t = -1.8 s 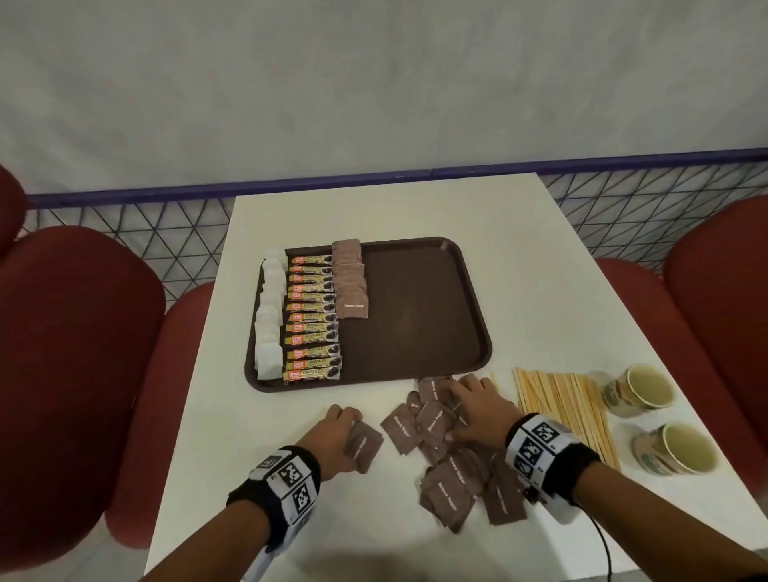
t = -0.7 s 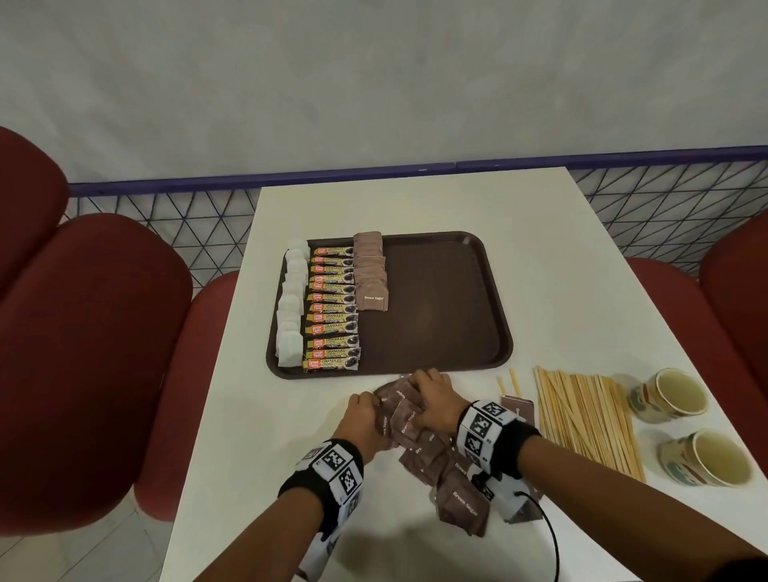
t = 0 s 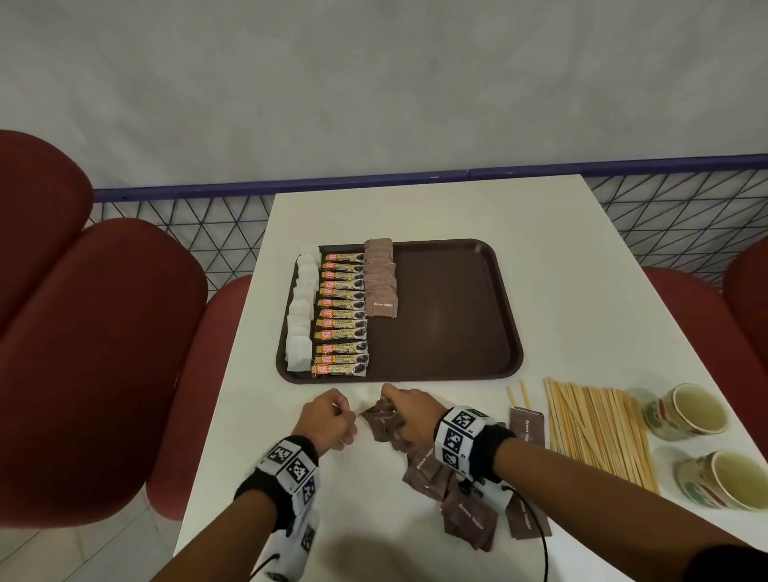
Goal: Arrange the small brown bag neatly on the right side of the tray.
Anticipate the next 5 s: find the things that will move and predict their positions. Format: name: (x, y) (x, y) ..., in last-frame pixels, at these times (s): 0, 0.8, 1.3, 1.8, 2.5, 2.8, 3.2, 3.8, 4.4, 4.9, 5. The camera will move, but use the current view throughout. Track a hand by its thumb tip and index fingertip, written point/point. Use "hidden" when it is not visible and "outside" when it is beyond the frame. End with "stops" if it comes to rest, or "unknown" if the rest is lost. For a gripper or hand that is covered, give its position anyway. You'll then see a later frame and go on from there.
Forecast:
bunch of brown sugar packets: (383, 420) (374, 359) (354, 377) (345, 373) (330, 377) (319, 381) (310, 385) (315, 382) (315, 369) (306, 376) (308, 376)
brown sugar packet: hidden hidden hidden hidden hidden hidden hidden hidden (337, 386) (390, 332) (398, 321)
left hand: (346, 416)/(346, 412) (339, 341)/(370, 350) (333, 342)/(372, 355) (348, 368)/(348, 353) (337, 371)/(332, 354) (328, 378)/(326, 359) (316, 384)/(317, 365) (321, 380)/(315, 359) (326, 369)/(317, 351) (316, 374)/(305, 357) (316, 376)/(306, 359)
right hand: (397, 424)/(386, 398) (370, 355)/(377, 332) (344, 360)/(345, 349) (351, 361)/(369, 353) (394, 332)/(390, 325) (403, 317)/(395, 311) (402, 316)/(391, 315) (389, 316)/(391, 308) (338, 382)/(353, 374) (386, 331)/(392, 323) (395, 326)/(397, 318)

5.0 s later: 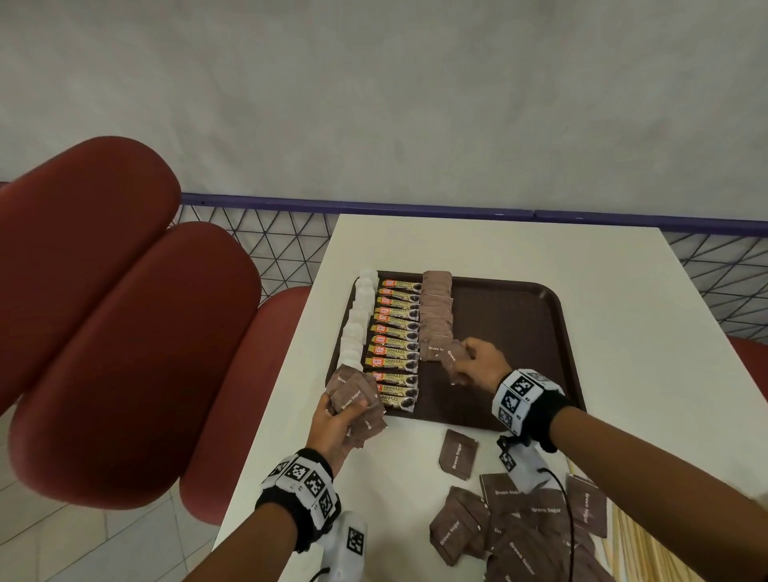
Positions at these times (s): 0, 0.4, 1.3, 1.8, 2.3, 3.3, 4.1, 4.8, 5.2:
bunch of brown sugar packets: (356, 403) (352, 405) (359, 402) (373, 401) (366, 404) stops
brown sugar packet: (455, 361) (437, 357) (431, 355) (439, 355) (439, 355) hidden hidden hidden hidden
brown sugar packet: hidden hidden hidden (386, 394) (390, 395) (437, 364) stops
brown sugar packet: hidden hidden hidden hidden hidden hidden (376, 396) (436, 360) (449, 359)
left hand: (366, 406)/(356, 385) (363, 405)/(352, 385) (367, 407)/(361, 383) (389, 406)/(379, 386) (382, 413)/(374, 387) (367, 414)/(360, 389) (374, 408)/(364, 385) (359, 395)/(360, 384) (361, 392)/(363, 382)
right hand: (450, 365)/(453, 358) (451, 360)/(441, 351) (433, 350)/(439, 333) (381, 389)/(395, 372) (395, 384)/(402, 375) (448, 371)/(451, 365) (411, 368)/(416, 365) (435, 364)/(434, 362) (443, 362)/(458, 354)

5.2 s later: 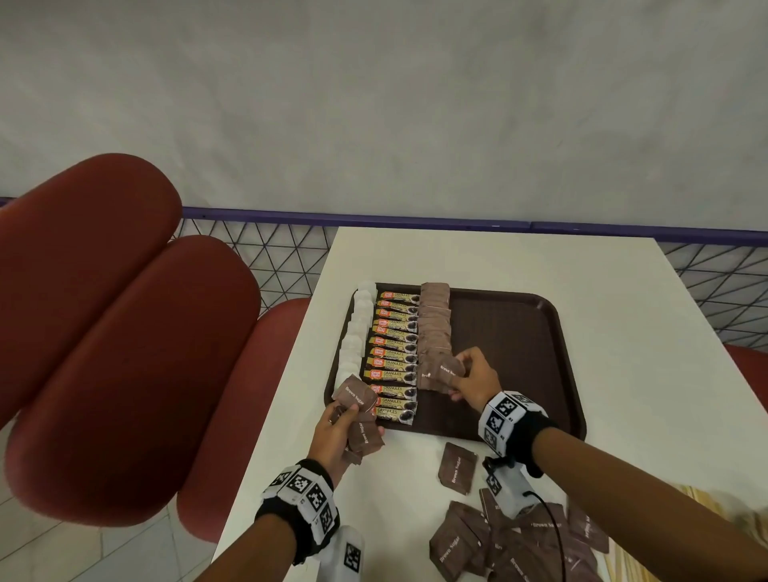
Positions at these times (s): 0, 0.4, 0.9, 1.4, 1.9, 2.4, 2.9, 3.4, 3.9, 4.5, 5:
bunch of brown sugar packets: (359, 416) (357, 417) (361, 419) (370, 432) (363, 427) (367, 422) (363, 421) (363, 425) (347, 430) (354, 421) (358, 418)
brown sugar packet: (448, 372) (432, 385) (429, 385) (436, 389) (436, 389) hidden hidden hidden hidden hidden hidden
brown sugar packet: hidden hidden hidden (370, 397) (436, 359) (437, 390) (434, 396) (442, 390) hidden hidden hidden
brown sugar packet: hidden hidden hidden hidden hidden hidden hidden (384, 412) (429, 384) (436, 403) (430, 404)
left hand: (359, 406)/(362, 396) (356, 405)/(358, 395) (358, 406)/(363, 402) (369, 410)/(375, 404) (370, 431)/(374, 410) (375, 420)/(376, 403) (371, 417)/(371, 400) (378, 414)/(374, 401) (358, 423)/(358, 404) (363, 408)/(366, 402) (368, 416)/(366, 400)
right hand: (441, 374)/(456, 366) (437, 385)/(441, 379) (427, 371)/(437, 351) (372, 406)/(375, 407) (439, 369)/(442, 366) (441, 394)/(446, 382) (438, 397)/(447, 378) (385, 405)/(384, 381) (432, 377)/(434, 376) (439, 403)/(446, 400) (433, 390)/(447, 371)

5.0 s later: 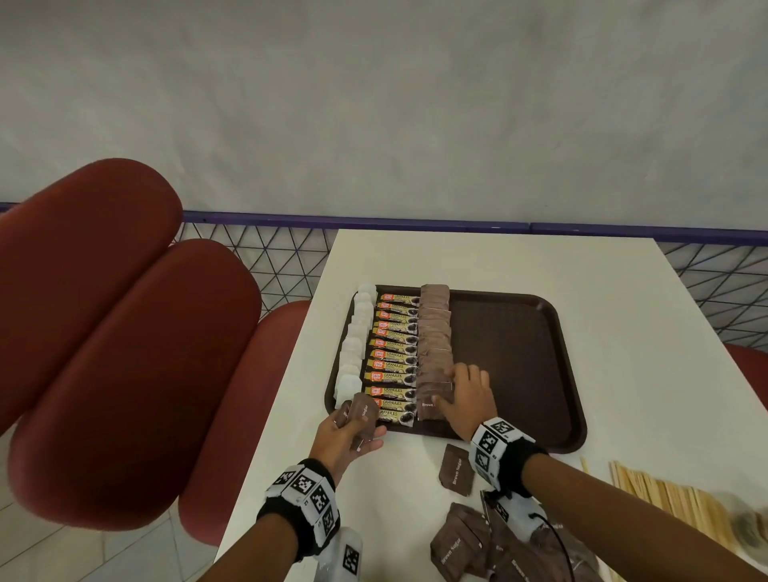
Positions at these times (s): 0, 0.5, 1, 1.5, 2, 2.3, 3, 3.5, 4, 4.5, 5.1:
pile of brown sugar packets: (510, 553) (510, 553) (510, 553) (510, 553) (510, 553) (510, 553) (510, 553) (510, 553) (531, 577) (509, 551) (510, 546)
brown sugar packet: hidden (385, 416) (440, 389) (434, 412) (431, 410) hidden hidden hidden hidden hidden hidden
brown sugar packet: hidden hidden hidden hidden (379, 418) (394, 414) (432, 414) stops
brown sugar packet: (457, 469) (457, 469) (457, 469) (457, 469) (457, 469) (457, 469) (457, 469) (457, 469) (471, 480) (473, 484) hidden
left hand: (369, 418)/(367, 402) (383, 425)/(386, 416) (369, 421)/(375, 409) (369, 403)/(373, 402) (374, 409)/(374, 404) (381, 415)/(382, 407) (380, 431)/(382, 418) (395, 460)/(406, 445) (456, 559)/(462, 457) (460, 547)/(463, 461) (455, 540)/(459, 463)
right hand: (434, 392)/(447, 373) (390, 427)/(376, 390) (449, 395)/(456, 387) (444, 413)/(449, 395) (434, 396)/(446, 378) (395, 413)/(396, 395) (439, 407)/(440, 398) (440, 407)/(447, 384) outside/(516, 488) (518, 539)/(495, 477) (546, 577)/(534, 508)

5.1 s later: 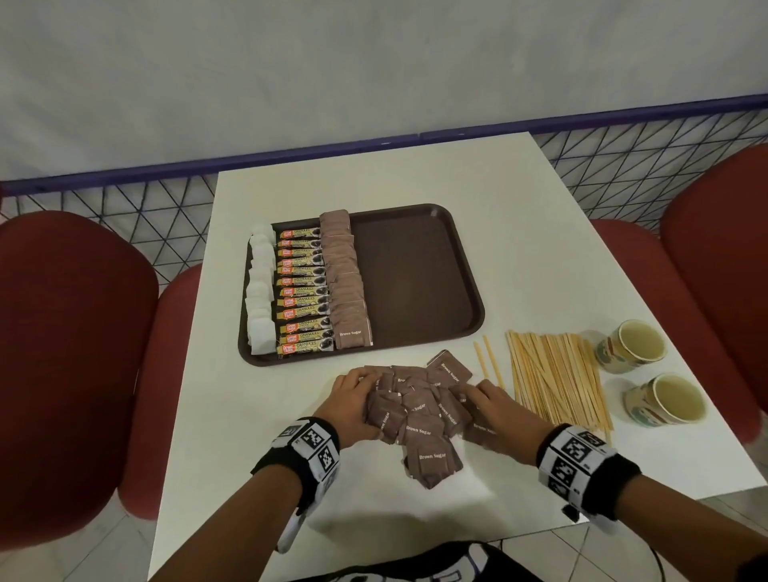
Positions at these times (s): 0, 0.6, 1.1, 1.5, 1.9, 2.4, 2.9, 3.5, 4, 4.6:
pile of brown sugar packets: (421, 416) (417, 412) (418, 413) (417, 416) (418, 431) (423, 441) stops
bunch of brown sugar packets: hidden hidden hidden hidden (391, 383) (384, 386) (395, 354) (355, 362) (347, 359) (320, 340)
brown sugar packet: hidden hidden hidden hidden hidden hidden hidden hidden (364, 338) (375, 286)
wooden stir stick: (481, 361) (487, 350) (492, 341) hidden hidden hidden hidden hidden hidden hidden
wooden stir stick: (493, 361) (493, 361) (498, 344) hidden hidden hidden hidden hidden hidden hidden
left hand: (385, 432)/(380, 369) (382, 426)/(377, 376) (387, 427)/(374, 368) (388, 422)/(377, 372) (389, 417)/(376, 373) (381, 395)/(368, 356) (340, 349)/(340, 346) (320, 313)/(382, 332) (355, 347)/(372, 346) (333, 325)/(342, 327)
right hand: (462, 433)/(447, 385) (460, 366)/(440, 348) (509, 378)/(485, 352) (411, 383)/(434, 341) (380, 392)/(398, 368) (384, 404)/(381, 377) (391, 363)/(395, 338) (355, 352)/(361, 328) (359, 346)/(365, 325) (378, 293)/(377, 282)

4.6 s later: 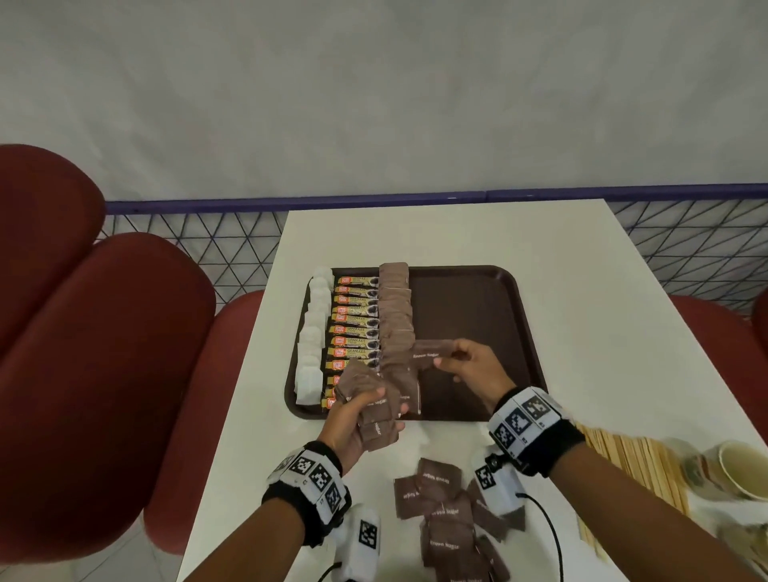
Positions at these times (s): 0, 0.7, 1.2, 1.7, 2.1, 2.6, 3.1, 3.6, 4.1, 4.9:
bunch of brown sugar packets: (370, 404) (328, 382) (318, 378) (335, 373) (341, 369) (345, 371) (332, 366) (323, 366) (343, 360) (339, 371)
brown sugar packet: (432, 353) (432, 270) (424, 272) stops
brown sugar packet: hidden hidden hidden (356, 357) (370, 351) (423, 307) (425, 277) stops
brown sugar packet: hidden hidden hidden hidden hidden hidden hidden hidden (361, 350) (409, 304)
left hand: (386, 392)/(393, 391) (345, 374)/(350, 363) (333, 366)/(341, 360) (352, 365)/(353, 354) (366, 355)/(366, 348) (360, 354)/(374, 359) (345, 357)/(352, 349) (336, 358)/(342, 348) (358, 360)/(358, 348) (347, 352)/(358, 350)
right hand: (434, 360)/(435, 349) (439, 275)/(442, 274) (430, 275)/(439, 270) (421, 291)/(425, 284) (381, 349)/(379, 347) (426, 311)/(427, 308) (429, 281)/(432, 278) (433, 281)/(438, 276) (404, 300)/(407, 300) (415, 304)/(414, 300)

